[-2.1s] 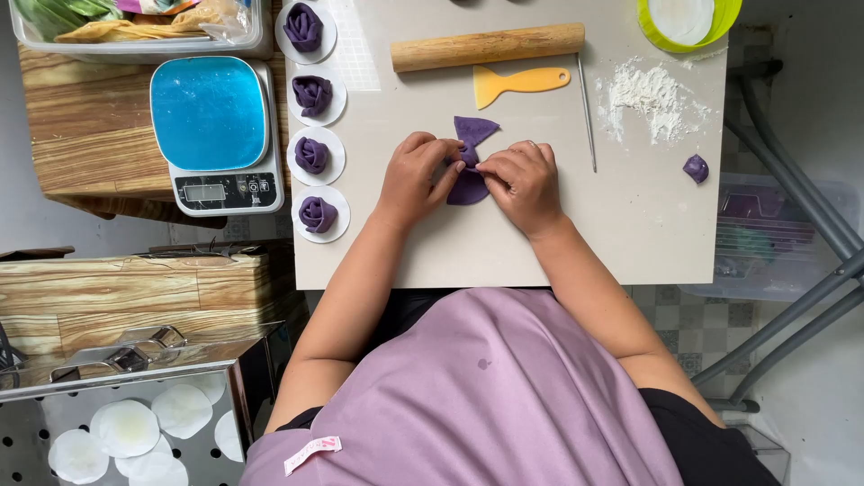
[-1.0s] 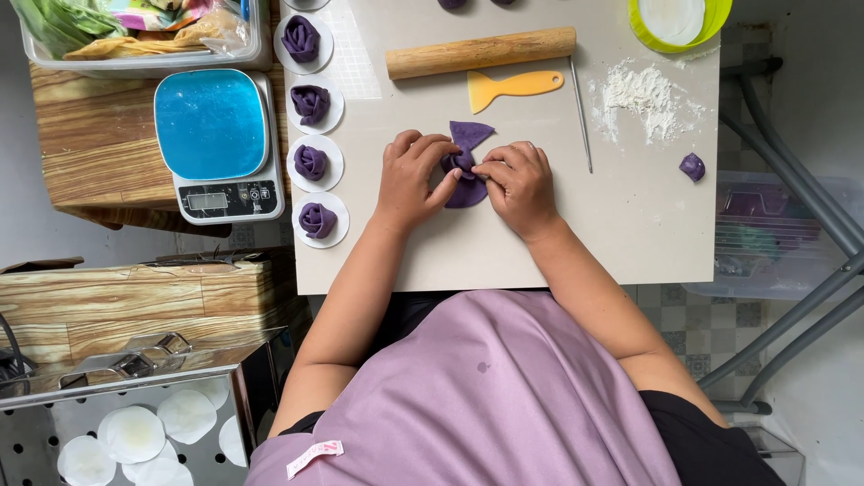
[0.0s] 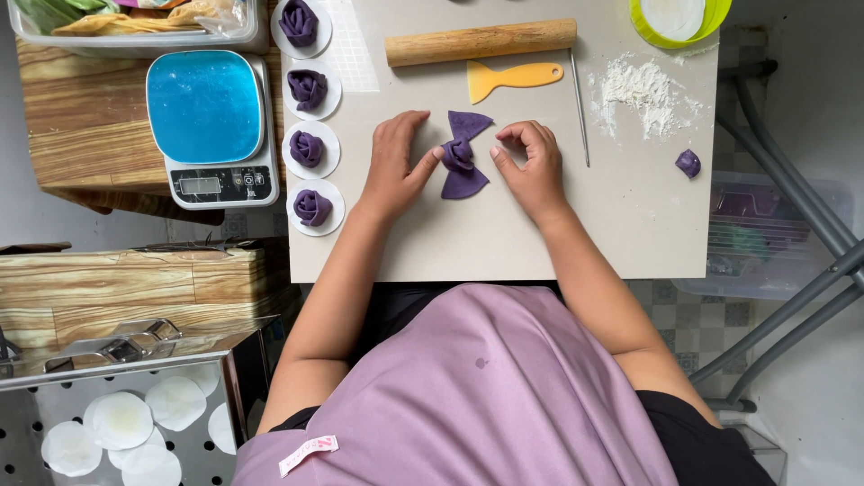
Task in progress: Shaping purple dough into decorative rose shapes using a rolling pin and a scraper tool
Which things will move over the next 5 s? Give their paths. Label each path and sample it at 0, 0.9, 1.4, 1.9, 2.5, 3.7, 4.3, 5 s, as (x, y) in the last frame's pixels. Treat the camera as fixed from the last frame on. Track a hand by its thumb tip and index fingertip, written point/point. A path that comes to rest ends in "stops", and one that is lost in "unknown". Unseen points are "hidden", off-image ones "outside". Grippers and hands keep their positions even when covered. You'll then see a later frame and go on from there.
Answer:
left hand: (440, 145)/(428, 110) (461, 127)/(441, 89) (458, 120)/(460, 112) (454, 123)/(455, 113) (457, 128)/(457, 121) (453, 131)/(460, 103) (453, 121)/(449, 121) (451, 116)/(449, 114)
right hand: (495, 148)/(501, 141) (470, 119)/(475, 105) (465, 118)/(475, 118) (457, 120)/(469, 122) (457, 124)/(470, 130) (456, 124)/(460, 112) (461, 119)/(467, 121) (459, 122)/(464, 119)

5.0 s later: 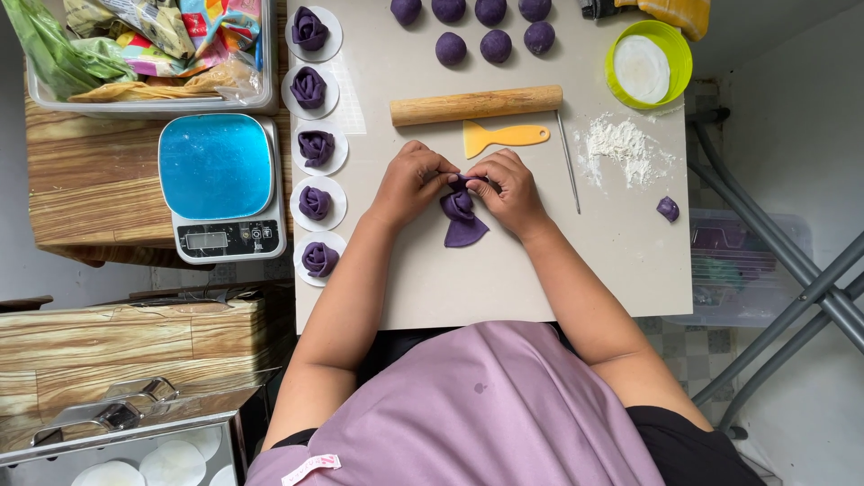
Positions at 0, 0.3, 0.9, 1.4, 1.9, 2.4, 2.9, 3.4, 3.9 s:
left hand: (456, 175)/(454, 173) (451, 176)/(452, 171) (442, 191)/(442, 193) (440, 193)/(445, 188) (439, 196)/(454, 180) (434, 216)/(450, 169) (438, 235)/(427, 184) (473, 259)/(458, 222) (470, 249)/(460, 244)
right hand: (465, 181)/(469, 178) (465, 181)/(464, 171) (463, 181)/(463, 180) (469, 193)/(470, 181) (477, 193)/(470, 174) (484, 193)/(460, 157) (494, 191)/(496, 174) (468, 232)/(474, 227) (467, 232)/(476, 230)

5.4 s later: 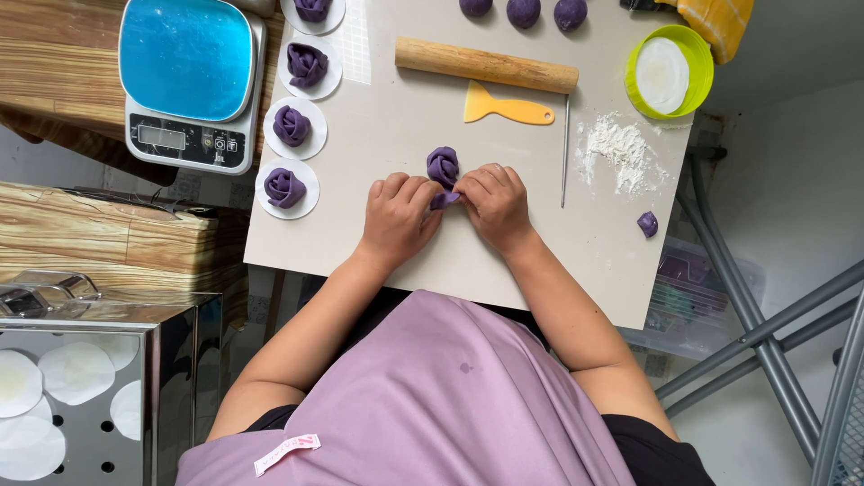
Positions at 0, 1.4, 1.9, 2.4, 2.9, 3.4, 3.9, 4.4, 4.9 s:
left hand: (437, 203)/(437, 193) (421, 173)/(422, 175) (417, 176)/(418, 176) (416, 166)/(415, 166) (417, 177)/(424, 175) (436, 196)/(428, 148) (446, 192)/(449, 128) stops
right hand: (451, 190)/(458, 189) (458, 159)/(461, 168) (460, 156)/(461, 163) (460, 158)/(465, 163) (469, 165)/(466, 170) (487, 157)/(478, 158) (498, 141)/(512, 114) (663, 85)/(696, 77) (677, 77)/(689, 74)

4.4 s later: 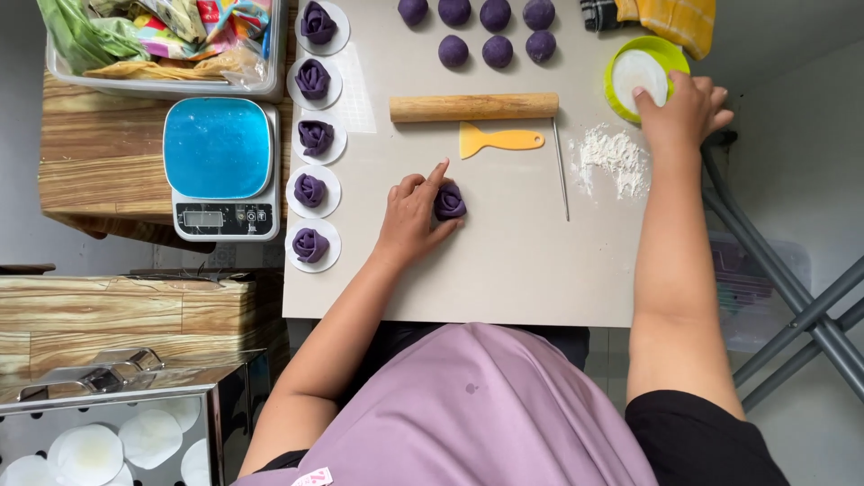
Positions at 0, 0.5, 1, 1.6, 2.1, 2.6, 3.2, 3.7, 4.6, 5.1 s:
purple dough rose: (450, 200) (450, 200) (450, 200) (450, 200) (447, 203) (446, 203) (446, 205) (447, 206) (412, 151) (411, 152)
yellow plastic scraper: (495, 139) (495, 139) (495, 139) (485, 147) (501, 156) (494, 150) (469, 168) (472, 183) (488, 149) (510, 118)
round white paper liner: (639, 78) (634, 79) (423, 135) (411, 157) stops
left hand: (458, 224)/(444, 163) (455, 223)/(444, 164) (450, 216)/(429, 171) (455, 223)/(413, 167) (447, 223)/(434, 194) (449, 223)/(440, 195) (449, 221)/(436, 196) (452, 222)/(441, 197) (419, 163)/(404, 145) (426, 169)/(385, 129)
right hand: (638, 90)/(668, 77) (650, 80)/(661, 76) (437, 126)/(439, 117) (514, 161)/(512, 145) (519, 166)/(526, 156) (511, 125)/(524, 126) (469, 147)/(478, 138) (459, 170)/(468, 156) (496, 130)/(505, 125) (528, 140)/(538, 140)

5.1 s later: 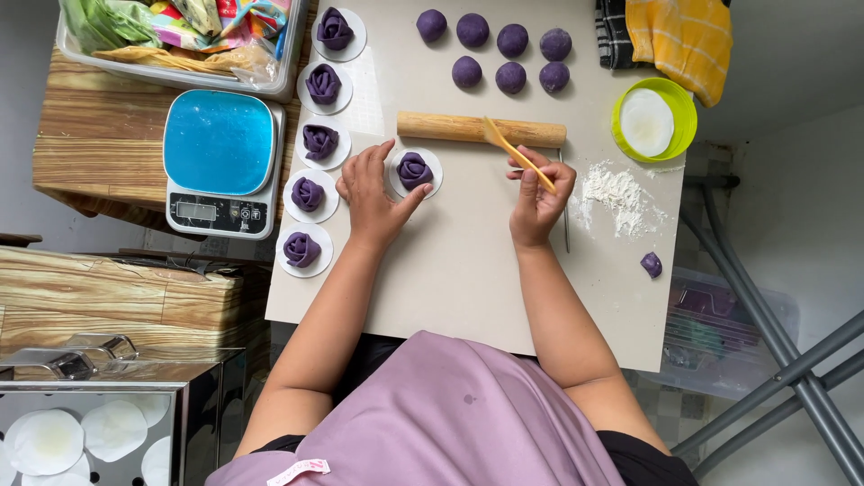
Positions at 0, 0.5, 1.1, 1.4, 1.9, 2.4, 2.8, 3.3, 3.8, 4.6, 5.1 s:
purple dough rose: (414, 170) (411, 168) (405, 169) (405, 170) (405, 169) (399, 156) (385, 66) (381, 40) (386, 40) stops
yellow plastic scraper: (516, 154) (581, 170) (609, 101) (616, 102) (528, 127) (423, 200) (408, 111) (399, 101) (402, 88) (439, 117) (461, 94)
wooden rolling pin: (481, 130) (476, 128) (573, 47) (600, 66) (589, 74) stops
round white paper liner: (414, 173) (413, 171) (407, 172) (406, 173) (406, 172) (400, 159) (386, 71) (383, 46) (388, 46) stops
left hand: (428, 188)/(391, 144) (424, 180)/(393, 140) (412, 176)/(393, 142) (408, 174)/(393, 145) (353, 154)/(350, 132) (329, 152)/(339, 129) (327, 151)/(339, 128) (332, 149)/(342, 127) (335, 147)/(346, 128) stops
right hand: (532, 172)/(542, 173) (513, 137)/(517, 120) (589, 112)/(617, 101) (593, 115)/(623, 117) (519, 149)/(529, 114) (418, 229)/(423, 218) (404, 142)/(406, 131) (391, 133)/(395, 118) (399, 121)/(401, 105) (448, 145)/(435, 130) (465, 123)/(457, 106)

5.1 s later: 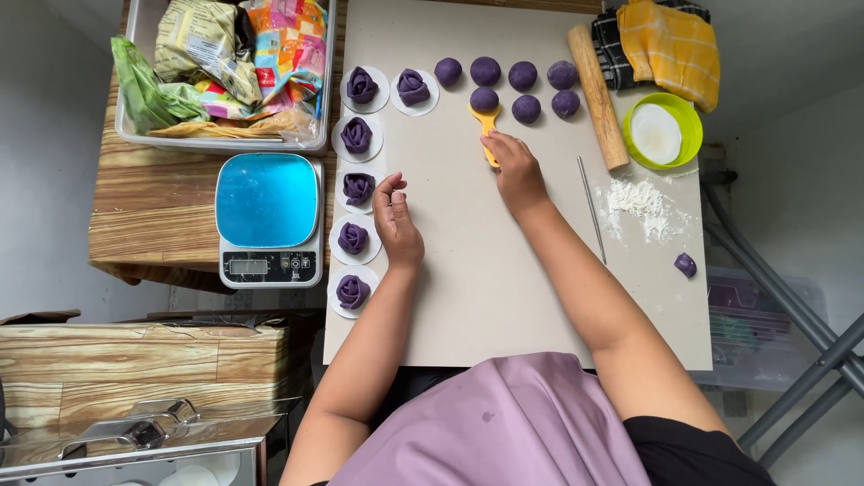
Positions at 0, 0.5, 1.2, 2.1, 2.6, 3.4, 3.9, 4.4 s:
yellow plastic scraper: (487, 130) (470, 183) (498, 96) (548, 183) (571, 188) stops
purple dough ball: (483, 100) (474, 107) (477, 107) (481, 239) (507, 258) stops
left hand: (393, 194)/(400, 176) (411, 191)/(409, 177) (419, 193)/(414, 175) (496, 248)/(486, 223) (514, 280)/(512, 241) (509, 269)/(514, 233) (508, 268)/(510, 228) (496, 271)/(508, 229)
right hand: (493, 154)/(485, 140) (481, 213)/(468, 202) (504, 101)/(495, 93) (559, 203)/(554, 191) (577, 214)/(571, 201) (562, 214)/(562, 204) stops

